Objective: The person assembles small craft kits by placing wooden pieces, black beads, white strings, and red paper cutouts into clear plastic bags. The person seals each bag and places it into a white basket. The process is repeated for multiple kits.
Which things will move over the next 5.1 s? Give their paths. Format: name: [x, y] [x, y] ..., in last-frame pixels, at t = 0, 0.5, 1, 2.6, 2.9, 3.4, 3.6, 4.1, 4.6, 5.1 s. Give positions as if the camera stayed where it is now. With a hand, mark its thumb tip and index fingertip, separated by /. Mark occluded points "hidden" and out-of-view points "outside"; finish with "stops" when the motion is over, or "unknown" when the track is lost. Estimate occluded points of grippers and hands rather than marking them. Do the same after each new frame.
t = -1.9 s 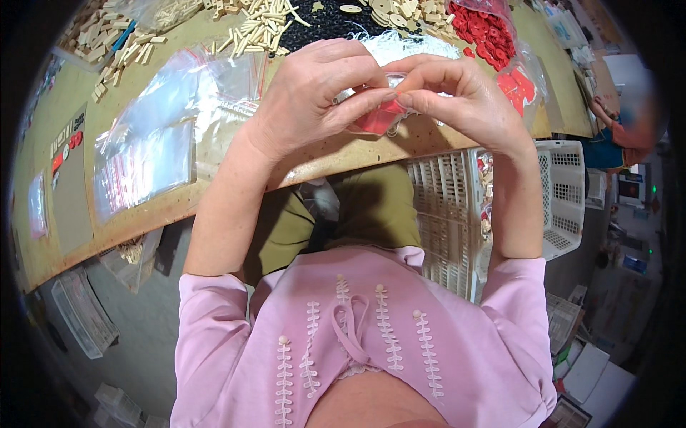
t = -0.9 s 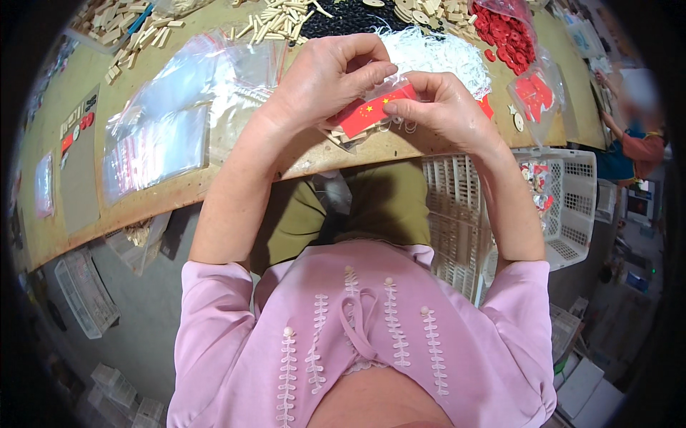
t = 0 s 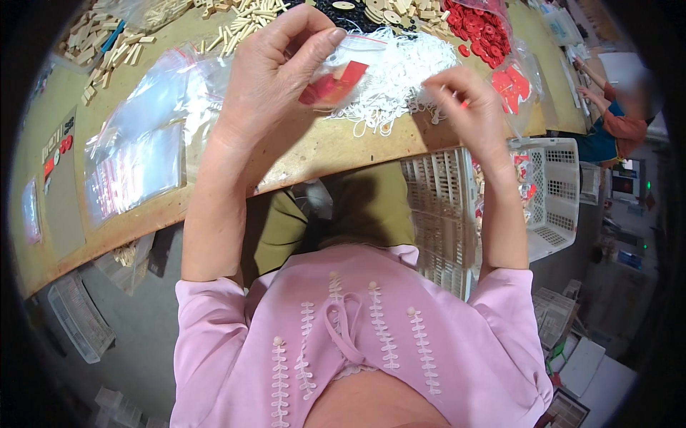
clear zip bag with craft pieces and flag: [339, 75] [341, 79] [367, 95] [367, 111] [370, 96] [372, 101] [372, 105] [378, 94] [359, 105] [368, 120]
red flag cutout with yellow stars: [334, 85] [338, 88] [360, 105] [365, 121] [356, 107] [376, 113] [374, 117] [379, 103] [361, 113] [371, 130]
white string: [377, 122] [395, 128] [445, 104] [371, 119] [376, 99] [379, 98] [378, 109] [373, 107] [352, 116] [359, 133]
left hand: [334, 36]/[333, 41] [339, 46]/[335, 50] [366, 80]/[359, 74] [375, 102]/[372, 93] [365, 73]/[363, 68] [382, 94]/[388, 69] [377, 103]/[375, 92] [373, 74]/[370, 63] [361, 76]/[359, 77] [339, 98]/[334, 95]
right hand: [431, 86]/[429, 83] [425, 135]/[428, 129] [460, 87]/[459, 85] [424, 111]/[382, 96] [424, 91]/[418, 64] [413, 76]/[407, 68] [408, 73]/[401, 66] [419, 67]/[412, 59] [401, 74]/[392, 65] [389, 94]/[382, 91]

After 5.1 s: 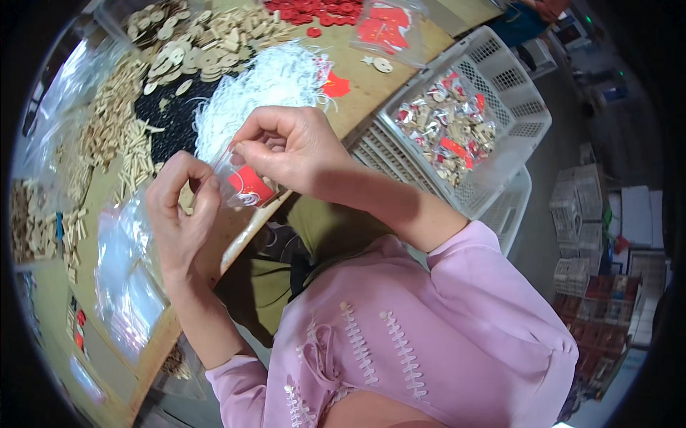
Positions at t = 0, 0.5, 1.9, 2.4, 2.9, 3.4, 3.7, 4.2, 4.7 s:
clear zip bag with craft pieces and flag: [242, 180] [267, 164] hidden hidden hidden hidden hidden hidden hidden
red flag cutout with yellow stars: [251, 185] [279, 173] hidden hidden hidden hidden hidden hidden hidden
white string: [244, 194] [269, 176] hidden hidden hidden hidden hidden hidden hidden
clear zip bag: hidden hidden [192, 257] [197, 244] [206, 243] [214, 235] [215, 273] [180, 290] [169, 270]
left hand: [210, 180]/[204, 182] [224, 154]/[225, 165] [235, 266]/[197, 240] [235, 261]/[222, 245] [235, 261]/[226, 263] [241, 264]/[235, 263] [233, 297]/[228, 300] [73, 272]/[65, 270] [76, 276]/[72, 276]
right hand: [242, 146]/[237, 148] [298, 107]/[287, 108] [239, 213]/[232, 214] [231, 239]/[242, 255] [227, 246]/[241, 246] [238, 221]/[251, 234] [234, 282]/[219, 281] [176, 263]/[168, 268] [158, 235]/[152, 239]

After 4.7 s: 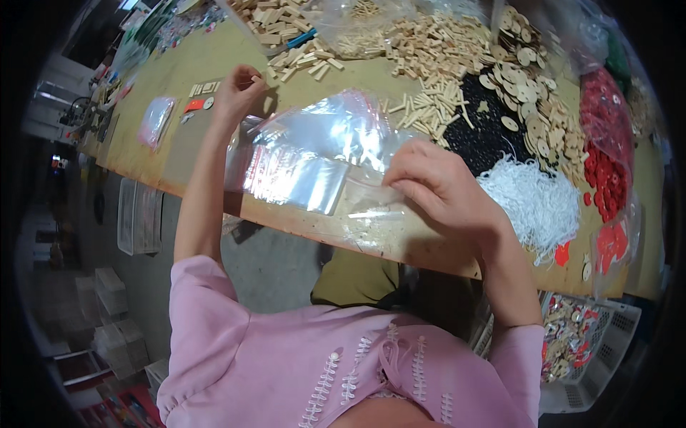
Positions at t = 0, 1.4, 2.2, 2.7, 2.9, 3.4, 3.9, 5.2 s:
clear zip bag: [375, 212] [406, 153] [380, 217] [379, 217] [381, 217] [395, 202] [401, 168] [399, 235]
small wooden blocks: [260, 81] [395, 72] [388, 231] [388, 228] [388, 227] [400, 215] [400, 177] [410, 243]
thin wooden dowels: hidden hidden [398, 104] [390, 104] [397, 99] [398, 101] [411, 147] hidden
left hand: [262, 81]/[258, 76] [393, 75]/[395, 64] [387, 103]/[383, 99] [382, 104]/[373, 101] [394, 94]/[382, 93] [395, 94]/[388, 94] [412, 135]/[414, 132] [473, 100]/[474, 109]
right hand: [401, 185]/[394, 181] [426, 151]/[421, 146] [405, 212]/[393, 210] [402, 204]/[396, 202] [403, 200]/[393, 198] [410, 182]/[400, 177] [428, 165]/[424, 160] [410, 216]/[396, 213]

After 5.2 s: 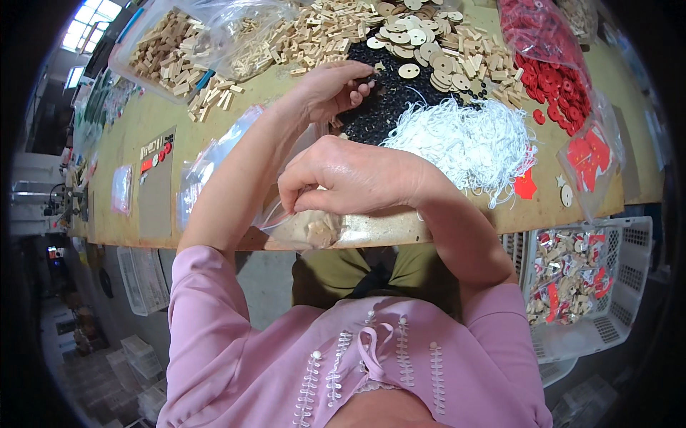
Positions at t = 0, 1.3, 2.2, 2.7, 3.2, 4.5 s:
clear zip bag: [304, 227] [304, 226] [302, 227] [303, 226] [306, 226] [310, 149]
small wooden blocks: [319, 231] [318, 232] [317, 232] [318, 231] [320, 231] [318, 156]
handful of black beads: [364, 86] [363, 102] [355, 101] [348, 103] hidden [320, 155]
left hand: [367, 67]/[373, 75] [359, 91]/[376, 94] [345, 89]/[375, 89] [350, 84]/[370, 91] [383, 105]/[382, 95] [233, 54]/[291, 59]
right hand: [306, 207]/[297, 208] [305, 209]/[303, 210] [305, 209]/[300, 209] [306, 209]/[303, 209] [309, 209]/[297, 210] [318, 135]/[312, 132]

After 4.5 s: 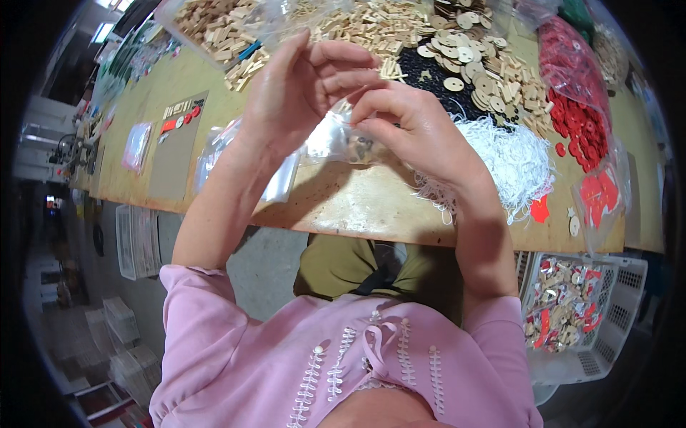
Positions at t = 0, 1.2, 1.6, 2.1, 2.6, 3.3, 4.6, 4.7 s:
clear zip bag: [354, 137] [357, 120] [362, 156] [508, 229] [515, 209] [515, 223] [513, 228] [513, 228]
small wooden blocks: [360, 146] [366, 129] [373, 160] hidden hidden hidden hidden hidden
handful of black beads: [362, 144] [369, 137] [377, 182] hidden hidden hidden hidden hidden
round wooden disc: hidden hidden hidden [504, 95] [534, 118] hidden hidden hidden
left hand: [297, 30]/[355, 49] [337, 55]/[340, 49] [337, 75]/[340, 72] [495, 92]/[510, 89] [533, 122]/[537, 106] [511, 105]/[514, 100] [502, 116]/[497, 109] [498, 118]/[494, 110]
right hand: [364, 125]/[358, 121] [380, 106]/[374, 103] [402, 145]/[392, 137] [530, 243]/[531, 238] [532, 227]/[532, 222] [534, 245]/[534, 238] [529, 248]/[534, 242] [529, 249]/[533, 242]

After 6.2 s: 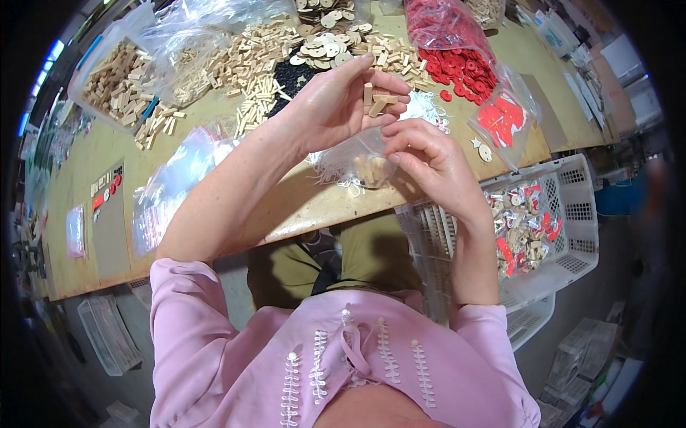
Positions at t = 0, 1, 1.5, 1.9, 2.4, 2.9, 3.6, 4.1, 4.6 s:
clear zip bag: [364, 160] [371, 170] [364, 172] [368, 172] [354, 164] [351, 167] [347, 150] [344, 164] [346, 167]
handful of flat wooden pieces: [378, 102] [374, 175] [359, 179] [356, 177] [352, 175] [349, 173] [349, 161] [345, 169] [347, 172]
red plastic discs: hidden [447, 95] [443, 99] [464, 91] [465, 87] [382, 125] [357, 136] [351, 142] [354, 146]
left hand: [365, 56]/[403, 88] [355, 147]/[350, 142] [353, 161]/[347, 161] [350, 179]/[346, 172] [353, 162]/[345, 160] [359, 157]/[352, 150] [340, 138]/[338, 135] [341, 147]/[337, 142] [342, 149]/[339, 145]
right hand: [398, 156]/[392, 153] [390, 154]/[385, 150] [440, 100]/[446, 92] [459, 96]/[466, 85] [459, 93]/[466, 85] [382, 136]/[381, 120] [442, 156]/[449, 142] [440, 160]/[438, 138] [447, 154]/[455, 145]

